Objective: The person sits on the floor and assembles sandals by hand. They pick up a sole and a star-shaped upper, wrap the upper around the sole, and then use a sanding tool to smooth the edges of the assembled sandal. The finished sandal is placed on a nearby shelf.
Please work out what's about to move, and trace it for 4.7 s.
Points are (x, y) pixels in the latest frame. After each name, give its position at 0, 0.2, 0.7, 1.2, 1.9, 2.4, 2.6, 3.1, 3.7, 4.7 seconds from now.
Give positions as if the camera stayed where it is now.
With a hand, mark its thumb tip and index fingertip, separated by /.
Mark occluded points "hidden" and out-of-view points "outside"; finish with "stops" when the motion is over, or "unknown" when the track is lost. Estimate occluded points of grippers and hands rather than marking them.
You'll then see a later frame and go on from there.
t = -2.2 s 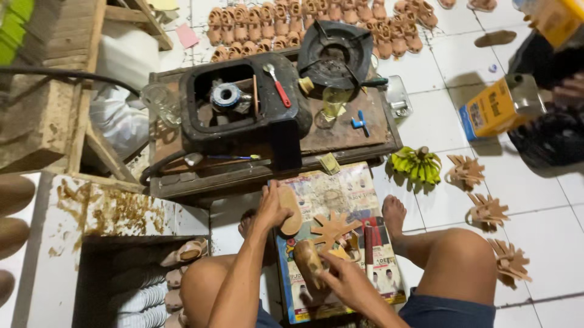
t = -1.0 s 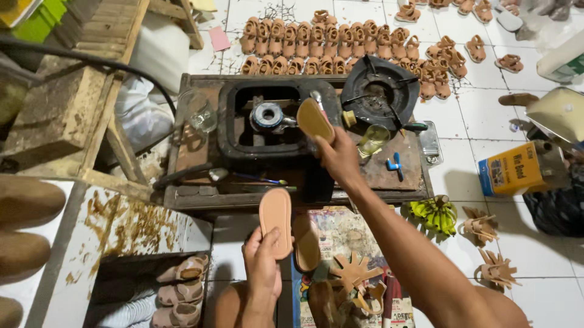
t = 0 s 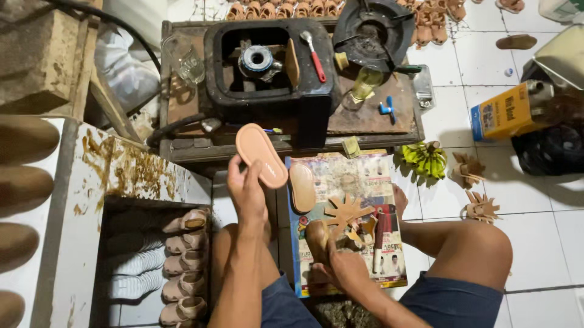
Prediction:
wooden shoe last: (318, 242) (320, 242) (349, 262) (385, 295) (363, 288) (309, 267) (316, 268) (300, 259) (337, 282) (384, 315)
star-shaped pink sandal upper: (347, 212) (347, 212) (347, 212) (347, 212) (347, 212) (347, 212) (348, 216) (367, 228) (345, 263) (372, 262)
pink oval insole: (262, 156) (275, 206) (327, 232) (357, 255) (342, 253) hidden hidden hidden hidden hidden
left hand: (259, 162)/(249, 150) (272, 218)/(256, 196) (376, 289)/(314, 235) outside/(362, 247) outside/(336, 246) (317, 282)/(288, 239) (323, 284)/(297, 240) (306, 276)/(277, 233) (333, 289)/(330, 265) (392, 313)/(382, 274)
right hand: (318, 264)/(333, 240) (323, 249)/(331, 237) (360, 292)/(376, 259) (385, 308)/(405, 286) (368, 309)/(385, 280) (366, 253)/(364, 246) (366, 233)/(360, 241) (369, 273)/(371, 265) (368, 303)/(380, 300) (394, 301)/(391, 289)

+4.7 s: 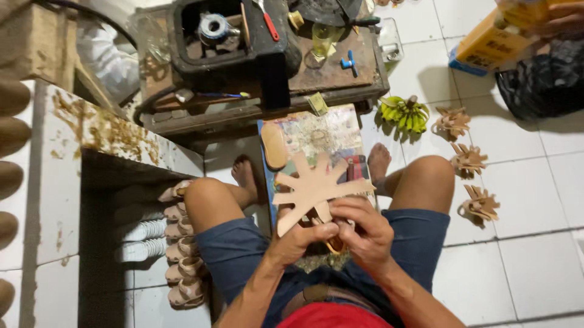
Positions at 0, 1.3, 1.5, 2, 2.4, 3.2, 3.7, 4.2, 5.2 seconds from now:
wooden shoe last: (324, 228) (327, 315) (325, 317) (331, 312) (332, 314) (336, 318) (336, 319) (335, 321) outside
star-shaped pink sandal upper: (315, 187) (312, 273) (312, 276) (324, 263) (321, 259) (319, 261) (311, 265) (315, 271) (326, 293)
left hand: (332, 227)/(328, 199) (349, 325)/(340, 264) (346, 318)/(337, 261) (350, 309)/(341, 261) (326, 315)/(327, 281) (327, 309)/(323, 285) (329, 314)/(322, 287) (328, 314)/(322, 288) outside/(298, 298)
right hand: (342, 223)/(335, 210) (333, 308)/(340, 271) (336, 309)/(333, 287) (338, 303)/(334, 278) (335, 303)/(334, 285) (338, 311)/(333, 288) (338, 311)/(331, 287) (340, 313)/(331, 283) (337, 320)/(335, 318)

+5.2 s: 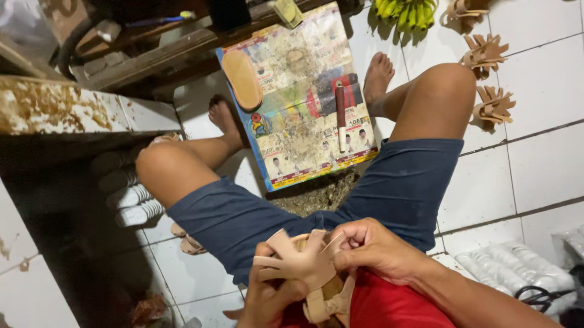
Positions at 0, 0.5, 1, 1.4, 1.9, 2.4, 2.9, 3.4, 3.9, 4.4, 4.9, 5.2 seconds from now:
wooden shoe last: (317, 278) (311, 275) (326, 267) (329, 267) (328, 267) (326, 267) (313, 281) (307, 284) (302, 296) (297, 298) (333, 270) (359, 262)
star-shaped pink sandal upper: (306, 264) (295, 265) (321, 250) (322, 251) (319, 251) (318, 251) (302, 271) (294, 275) (288, 293) (298, 308) (333, 256) (360, 249)
left hand: (304, 290)/(293, 242) (289, 282)/(279, 233) (318, 270)/(313, 230) (319, 274)/(315, 237) (321, 277)/(313, 235) (317, 274)/(312, 237) (299, 294)/(287, 250) (285, 296)/(285, 254) (273, 291)/(273, 261) (294, 301)/(280, 265) (324, 282)/(325, 233) (345, 267)/(330, 243)
right hand: (336, 260)/(333, 258) (335, 249)/(333, 258) (333, 268)/(320, 227) (336, 266)/(322, 230) (329, 261)/(322, 242) (332, 263)/(315, 227) (334, 263)/(329, 262) (329, 260)/(321, 263) (319, 276)/(314, 275) (321, 289)/(286, 268) (344, 270)/(328, 246) (381, 262)/(357, 231)

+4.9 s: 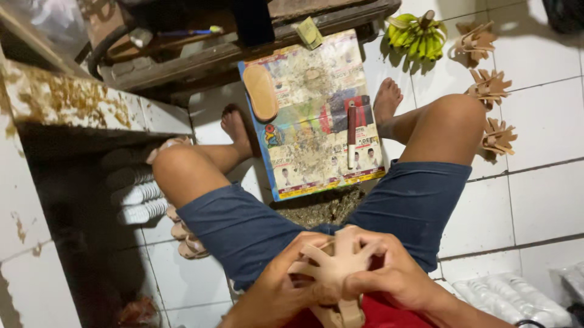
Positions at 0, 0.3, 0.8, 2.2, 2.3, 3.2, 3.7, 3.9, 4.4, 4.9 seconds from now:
wooden shoe last: (339, 282) (365, 277) (361, 275) (366, 291) (364, 297) (333, 284) (337, 291) (337, 290) (330, 292) (325, 299)
star-shaped pink sandal upper: (339, 269) (366, 263) (365, 258) (369, 280) (369, 292) (337, 275) (341, 281) (341, 280) (331, 283) (334, 302)
left hand: (331, 293)/(334, 245) (351, 280)/(337, 256) (324, 256)/(332, 257) (336, 271)/(343, 258) (342, 280)/(356, 236) (333, 281)/(327, 250) (335, 291)/(312, 240) (338, 291)/(330, 255) (331, 293)/(321, 260) (335, 317)/(312, 272)
right hand: (349, 283)/(335, 259) (387, 278)/(363, 247) (385, 265)/(359, 230) (393, 290)/(367, 259) (392, 301)/(366, 267) (339, 237)/(345, 234) (332, 242)/(340, 244) (330, 242)/(338, 245) (337, 262)/(326, 247) (355, 282)/(336, 270)

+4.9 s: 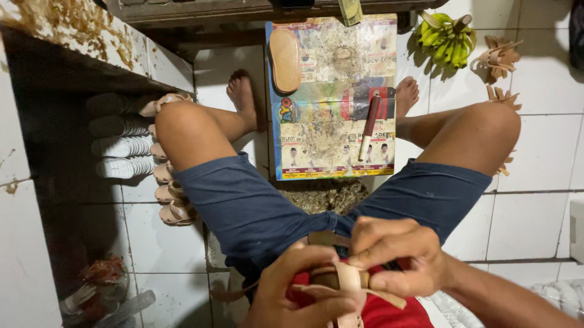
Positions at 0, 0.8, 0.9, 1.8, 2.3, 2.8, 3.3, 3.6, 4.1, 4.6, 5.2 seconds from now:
wooden shoe last: (339, 293) outside (348, 321) (319, 286) (334, 309) (332, 283) (338, 300) (353, 312) (362, 290) (367, 293) (356, 296)
star-shaped pink sandal upper: (349, 297) outside (351, 323) (318, 277) (330, 311) (336, 272) (346, 301) (365, 315) (366, 283) (373, 290) (358, 299)
left hand: (347, 312)/(328, 263) outside/(335, 325) (326, 325)/(335, 306) (299, 280)/(296, 247) (323, 323)/(327, 279) (328, 281)/(324, 245) (333, 311)/(335, 269) (357, 314)/(355, 277) (336, 263)/(335, 266) (351, 263)/(371, 203) (344, 272)/(344, 274)
right hand: (375, 281)/(355, 265) (374, 327)/(363, 315) (372, 324)/(358, 305) (338, 247)/(333, 248) (347, 295)/(283, 230) (362, 243)/(359, 243) (356, 273)/(348, 260) (383, 303)/(345, 213) (388, 281)/(377, 244) (401, 296)/(384, 255) (378, 311)/(360, 259)

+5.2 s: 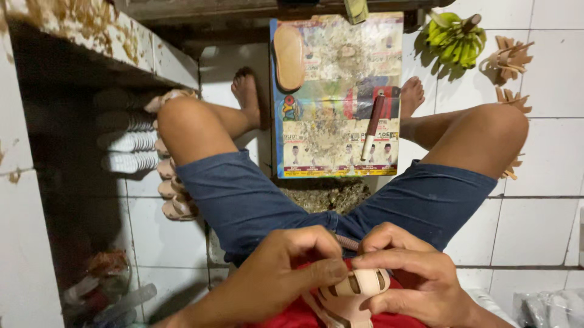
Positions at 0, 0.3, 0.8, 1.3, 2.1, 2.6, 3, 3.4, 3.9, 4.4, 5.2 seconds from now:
wooden shoe last: (351, 296) (357, 297) (321, 182) (340, 181) (359, 133) (320, 118) (261, 144) (264, 150) (264, 152) (269, 156) (283, 177)
star-shaped pink sandal upper: (353, 299) (358, 298) (300, 165) (318, 166) (349, 117) (337, 108) (261, 152) (263, 160) (264, 162) (265, 161) (285, 183)
pink oval insole: hidden hidden hidden hidden hidden (317, 114) (252, 136) (251, 140) (251, 142) (262, 153) (275, 177)
left hand: (340, 271)/(340, 273) (349, 271)/(371, 237) (301, 178)/(311, 166) (328, 179)/(326, 159) (363, 166)/(347, 142) (300, 159)/(288, 143) (264, 154)/(257, 142) (261, 152)/(257, 143) (258, 154)/(258, 145) (269, 177)/(260, 158) (270, 198)/(257, 192)
right hand: (373, 312)/(356, 259) (378, 311)/(369, 228) (337, 249)/(368, 184) (356, 222)/(375, 187) (390, 154)/(383, 133) (344, 168)/(360, 142) (266, 148)/(269, 137) (264, 135)/(265, 131) (260, 145)/(267, 139) (269, 169)/(267, 128) (273, 167)/(268, 156)

